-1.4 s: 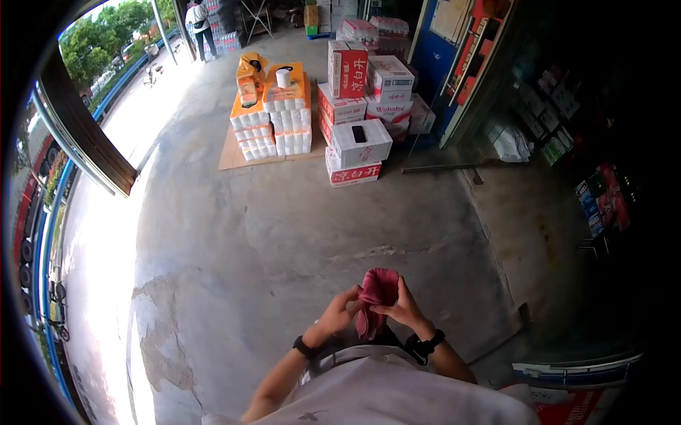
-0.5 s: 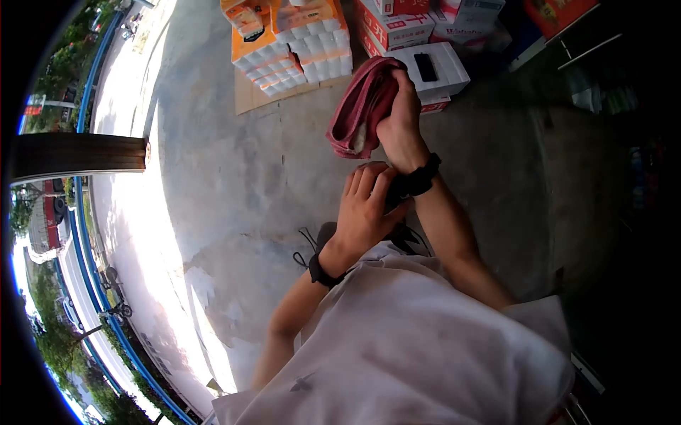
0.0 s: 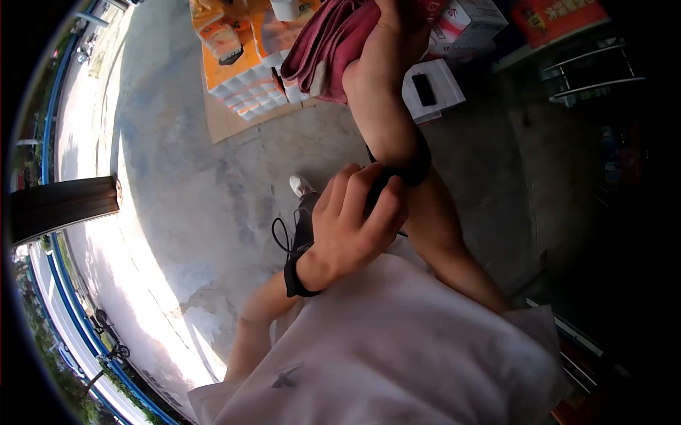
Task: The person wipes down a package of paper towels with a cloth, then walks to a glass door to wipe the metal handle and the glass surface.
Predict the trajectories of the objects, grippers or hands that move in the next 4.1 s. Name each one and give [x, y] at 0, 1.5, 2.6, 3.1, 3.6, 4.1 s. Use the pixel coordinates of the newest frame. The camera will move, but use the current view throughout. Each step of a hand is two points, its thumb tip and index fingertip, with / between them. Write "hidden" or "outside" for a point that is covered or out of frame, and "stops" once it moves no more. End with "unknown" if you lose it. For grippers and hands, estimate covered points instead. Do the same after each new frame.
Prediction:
dark red cloth: [328, 45] outside outside outside [249, 0] outside
white paper roll: [285, 7] [285, 7] [285, 7] [285, 7] outside outside
left hand: [391, 194]/[396, 174] outside outside [248, 1]/[248, 1] [242, 6]/[240, 8] outside

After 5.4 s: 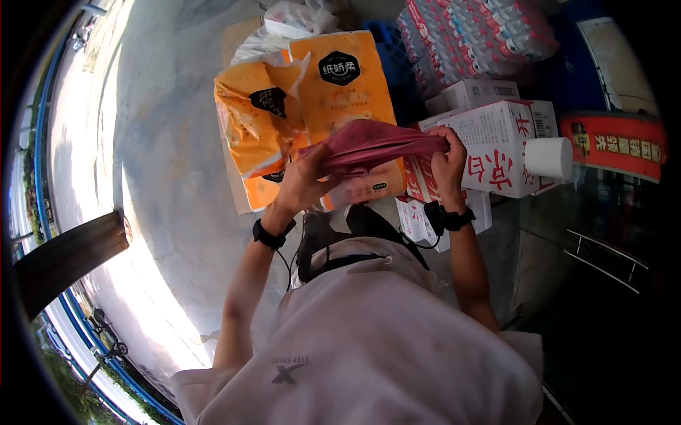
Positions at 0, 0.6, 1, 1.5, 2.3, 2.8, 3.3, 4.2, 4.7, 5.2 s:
dark red cloth: [370, 147] [372, 175] [400, 180] [400, 180] [400, 180] [400, 180] [400, 180] [400, 180] [400, 180] [381, 171]
left hand: [340, 174]/[334, 154] [371, 147]/[367, 144] [354, 80]/[368, 78] [394, 47]/[410, 63] [345, 48]/[391, 53] [405, 55]/[441, 60] [381, 46]/[407, 47] [445, 54]/[475, 57] [376, 85]/[391, 85] [363, 148]/[366, 150]
right hand: [433, 143]/[429, 134] [367, 196]/[370, 182] [368, 202]/[368, 176] [363, 254]/[380, 221] [366, 283]/[391, 245] [381, 254]/[392, 222] [355, 273]/[381, 239] [363, 274]/[389, 226] [387, 256]/[383, 207] [412, 161]/[412, 148]

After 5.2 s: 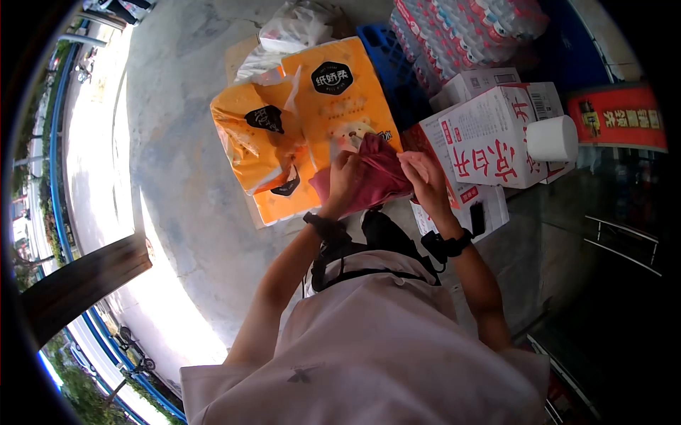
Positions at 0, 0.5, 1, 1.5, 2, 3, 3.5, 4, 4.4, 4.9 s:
dark red cloth: [372, 175] [362, 174] [346, 101] [343, 107] [345, 106] [358, 130] [366, 147] [357, 144] stops
left hand: [357, 154]/[361, 156] [357, 192]/[352, 171] [348, 115]/[335, 96] [346, 119]/[336, 100] [346, 116]/[336, 97] [354, 134]/[349, 112] [357, 159]/[356, 139] stops
right hand: [401, 162]/[401, 149] [373, 169]/[379, 150] [353, 94]/[357, 75] [351, 96]/[354, 78] [351, 95]/[356, 79] [366, 143]/[375, 131] [367, 177]/[381, 164] [359, 140]/[373, 124] stops

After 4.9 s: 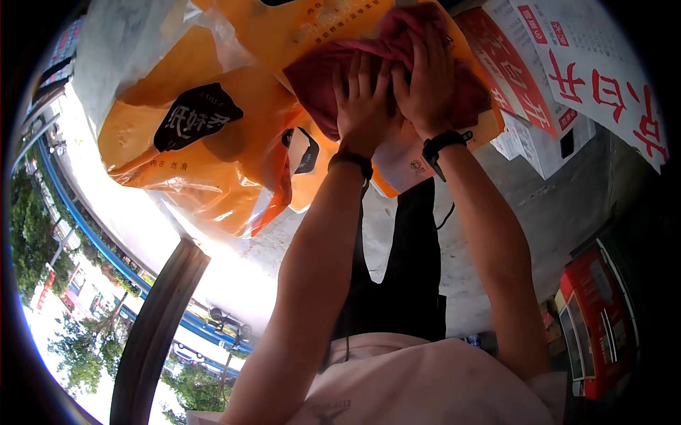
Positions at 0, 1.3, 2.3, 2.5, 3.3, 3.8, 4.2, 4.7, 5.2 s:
dark red cloth: [385, 66] [334, 187] [360, 197] [350, 187] [372, 204] [457, 283] [425, 280] [309, 298] [322, 347]
left hand: [400, 95]/[389, 58] [280, 212]/[275, 203] [294, 179]/[277, 161] [298, 180]/[288, 163] [318, 208]/[299, 197] [417, 276]/[413, 269] [374, 262]/[370, 254] [286, 275]/[283, 262] [334, 335]/[329, 327]
right hand: [398, 59]/[412, 28] [302, 183]/[299, 168] [307, 193]/[309, 181] [298, 190]/[303, 189] [382, 229]/[386, 234] [450, 282]/[453, 278] [427, 265]/[427, 266] [311, 300]/[315, 295] [315, 365]/[314, 360]

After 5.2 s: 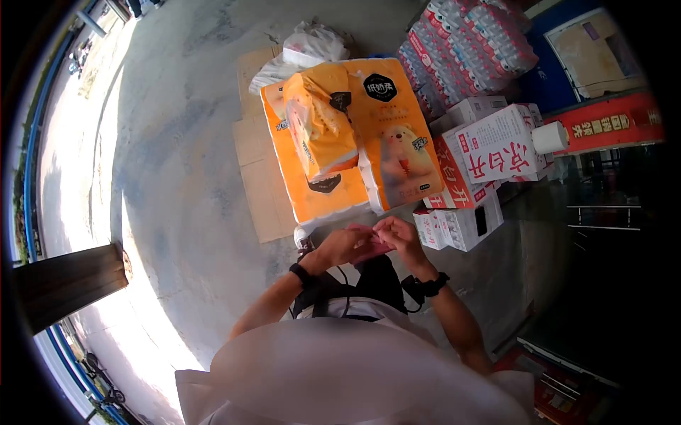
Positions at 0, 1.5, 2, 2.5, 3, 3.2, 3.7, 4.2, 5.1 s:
dark red cloth: [367, 244] [452, 276] [373, 362] [356, 334] [331, 249] [326, 233] [289, 173] [256, 170] [398, 168]
left hand: [368, 249]/[364, 243] [463, 321]/[453, 327] [437, 373]/[422, 380] [425, 364]/[409, 367] [410, 308]/[394, 305] [394, 295]/[382, 288] [321, 226]/[320, 244] [287, 223]/[282, 216] [372, 182]/[371, 167]
right hand: [381, 227]/[377, 228] [468, 246]/[461, 251] [392, 317]/[392, 322] [354, 301]/[352, 306] [336, 201]/[333, 207] [331, 181]/[331, 187] [290, 135]/[288, 143] [297, 131]/[293, 137] [424, 135]/[416, 135]

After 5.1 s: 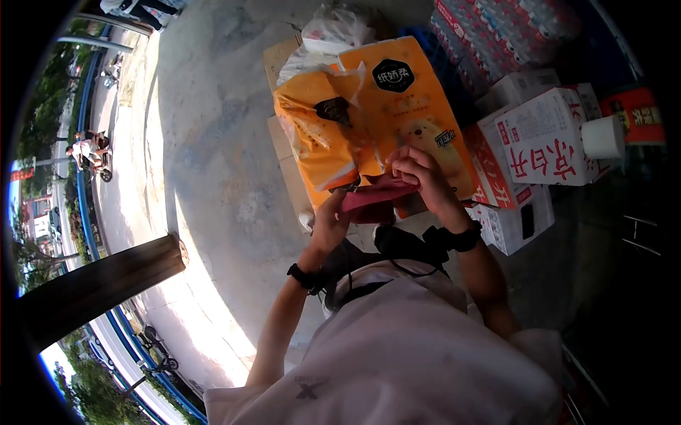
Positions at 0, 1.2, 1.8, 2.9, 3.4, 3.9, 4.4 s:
dark red cloth: [375, 199] [385, 208] [351, 212] [350, 206] [366, 211] [354, 197] [366, 198]
left hand: [353, 210]/[353, 192] [361, 230]/[361, 218] [321, 222]/[322, 214] [346, 200]/[347, 196] [342, 218]/[340, 195] [342, 218]/[340, 194] [364, 211]/[368, 188]
right hand: [399, 160]/[391, 159] [406, 206]/[406, 195] [376, 210]/[374, 199] [356, 195]/[367, 175] [348, 194]/[364, 185] [351, 202]/[365, 187] [370, 200]/[378, 186]

